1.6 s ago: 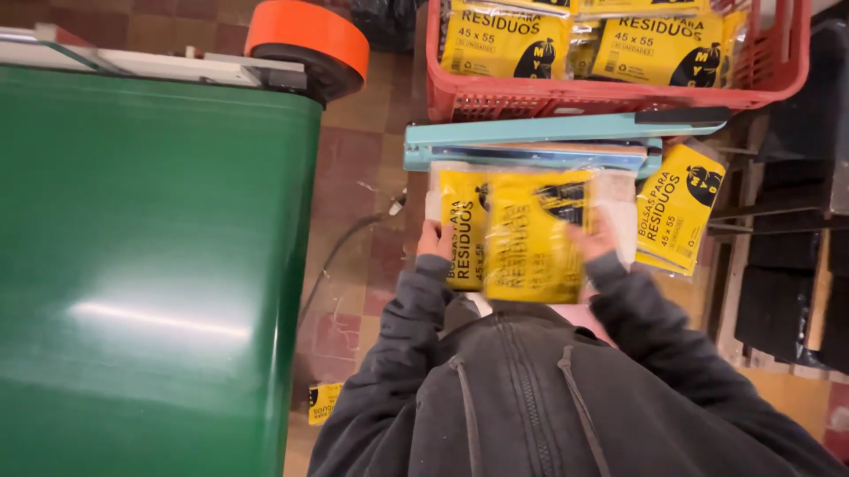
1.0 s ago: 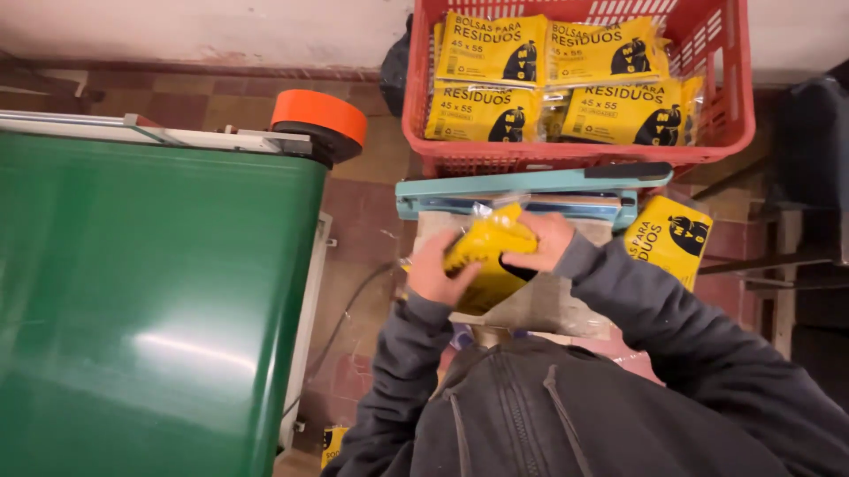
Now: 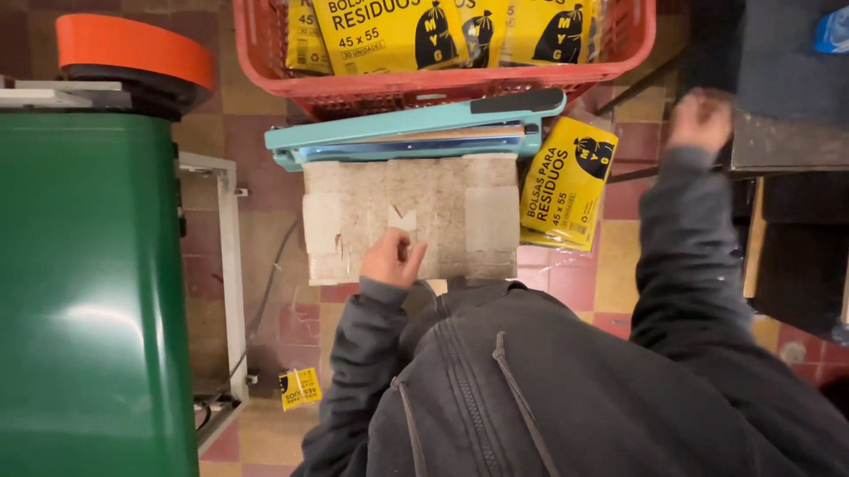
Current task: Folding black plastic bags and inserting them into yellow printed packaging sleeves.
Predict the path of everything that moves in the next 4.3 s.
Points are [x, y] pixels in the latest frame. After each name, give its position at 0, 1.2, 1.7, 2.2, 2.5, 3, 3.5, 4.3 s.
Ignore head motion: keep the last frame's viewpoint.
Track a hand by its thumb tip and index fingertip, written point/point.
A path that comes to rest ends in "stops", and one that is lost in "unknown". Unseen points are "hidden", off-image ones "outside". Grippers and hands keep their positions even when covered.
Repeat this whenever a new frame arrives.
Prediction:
yellow pack of trash bags: [568, 179] [471, 214] [404, 252] [456, 227] [459, 211] [459, 205] [472, 219] [476, 209]
yellow pack of trash bags: [550, 240] [465, 244] [408, 243] [367, 243] [358, 231] [358, 226] [373, 235] [378, 209]
left hand: [422, 245]/[405, 246] [446, 242]/[429, 203] [351, 225]/[359, 221] [322, 195]/[322, 196] [375, 215]/[366, 188] [398, 224]/[385, 188] [331, 181]/[324, 183] [326, 153]/[315, 158]
right hand: [672, 99]/[686, 97] [502, 253]/[515, 219] [456, 229]/[447, 221] [497, 174]/[493, 177] [436, 221]/[443, 180] [426, 231]/[425, 186] [508, 157]/[516, 154] [517, 142]/[532, 132]

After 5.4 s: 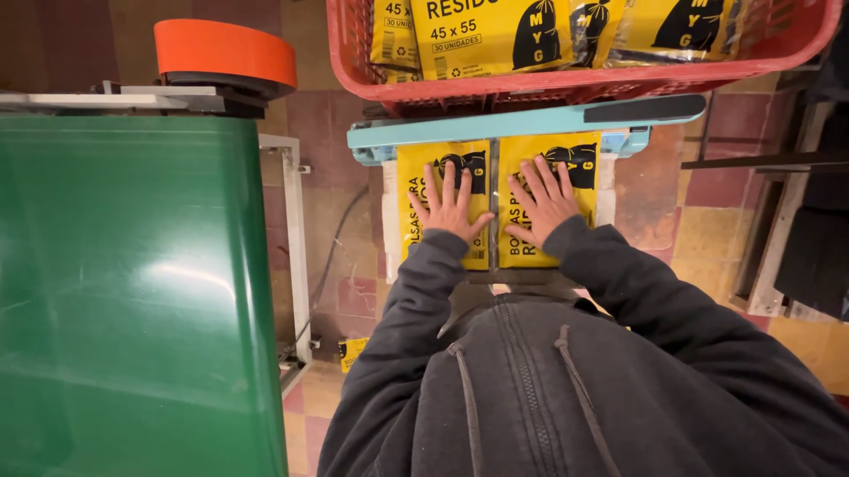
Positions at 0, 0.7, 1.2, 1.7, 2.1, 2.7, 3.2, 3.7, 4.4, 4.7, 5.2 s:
yellow pack of trash bags: [548, 199] [549, 200] [549, 200] [549, 200] [549, 200] [549, 200] [549, 200] [549, 200] [544, 219] [477, 235] [470, 252]
yellow pack of trash bags: [444, 204] [443, 204] [443, 204] [443, 204] [443, 204] [443, 204] [443, 204] [447, 201] [452, 221] [409, 213] [479, 290]
light blue heat sealer: [517, 127] [505, 126] [506, 126] [495, 129] [488, 127] [487, 131] [486, 129] [494, 129] [500, 138] stops
left hand: [493, 214]/[464, 169] [557, 233]/[555, 179] [568, 226]/[567, 174] [565, 235]/[562, 184] [547, 271]/[551, 229] [481, 224]/[455, 185] [483, 236]/[452, 194] [448, 199]/[394, 177] [434, 220]/[418, 209] [420, 236]/[405, 219] [464, 294]/[432, 271]
right hand: [506, 228]/[512, 177] [565, 116]/[561, 104] [556, 121]/[551, 110] [554, 118]/[550, 107] [551, 118]/[549, 104] [551, 121]/[550, 106] [552, 119]/[551, 104] [555, 140]/[548, 128] [561, 212]/[561, 191] [499, 226]/[497, 210] [500, 267]/[474, 221]

